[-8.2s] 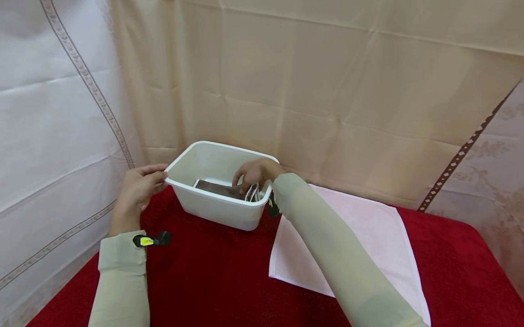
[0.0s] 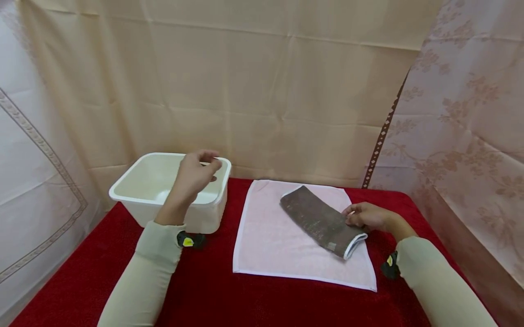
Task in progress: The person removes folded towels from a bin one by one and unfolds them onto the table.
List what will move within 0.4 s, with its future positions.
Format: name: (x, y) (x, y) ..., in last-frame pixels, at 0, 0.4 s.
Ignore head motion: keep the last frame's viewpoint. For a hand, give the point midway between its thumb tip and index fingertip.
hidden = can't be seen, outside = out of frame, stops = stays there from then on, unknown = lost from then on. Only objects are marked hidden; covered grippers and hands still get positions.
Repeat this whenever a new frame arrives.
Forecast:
left hand: (221, 159) (271, 173)

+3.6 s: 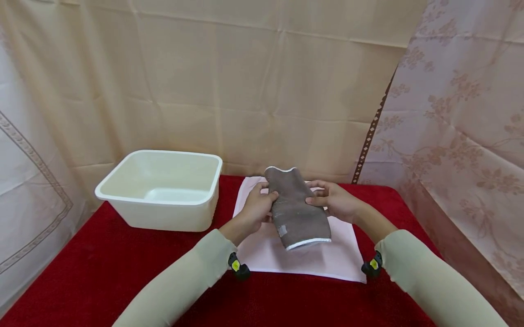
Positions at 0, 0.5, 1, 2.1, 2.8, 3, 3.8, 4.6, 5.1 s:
brown towel with green-striped inner side: (295, 207) (272, 227) (269, 236) (269, 242) (276, 241) (280, 247) (290, 252) (294, 255) (296, 253)
left hand: (277, 189) (259, 207) (253, 224) (252, 232) (262, 226) (265, 231) (275, 234) (277, 240) (281, 237)
right hand: (305, 194) (289, 217) (287, 233) (286, 233) (291, 229) (294, 234) (305, 238) (309, 244) (308, 238)

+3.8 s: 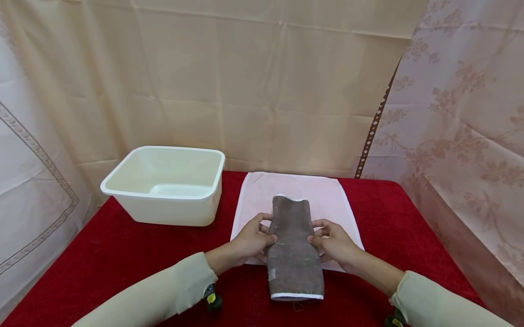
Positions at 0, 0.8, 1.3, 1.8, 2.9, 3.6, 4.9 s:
brown towel with green-striped inner side: (293, 245) (297, 249) (299, 247) (314, 243) (376, 260) (388, 264) (387, 266)
left hand: (278, 228) (280, 234) (284, 231) (299, 226) (355, 243) (368, 249) (358, 250)
right hand: (308, 232) (312, 238) (311, 232) (326, 230) (382, 243) (395, 250) (400, 240)

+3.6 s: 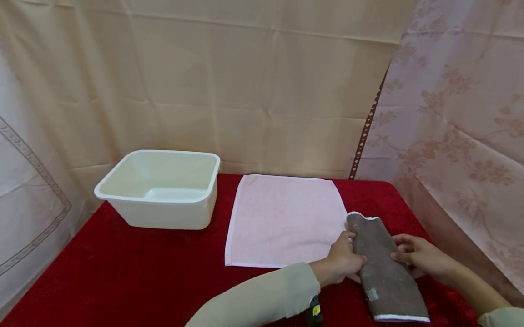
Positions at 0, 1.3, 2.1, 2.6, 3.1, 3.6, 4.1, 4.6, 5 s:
left hand: (363, 249) (353, 250) (359, 240) (389, 252) (411, 274) (404, 277) (392, 270) (377, 268) (351, 269)
right hand: (389, 249) (393, 239) (394, 240) (396, 242) (397, 245) (397, 245) stops

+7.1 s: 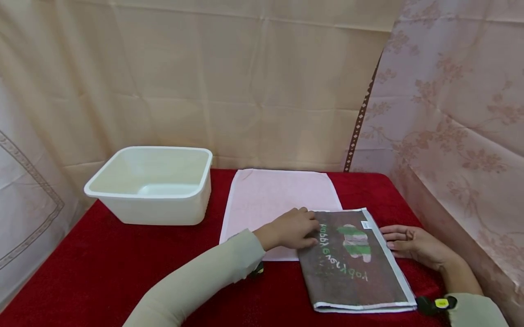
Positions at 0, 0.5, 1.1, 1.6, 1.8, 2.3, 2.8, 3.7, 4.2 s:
left hand: (319, 237) (356, 250) (376, 249) (384, 247) (383, 247) (383, 246) (381, 247) (385, 242) (368, 240)

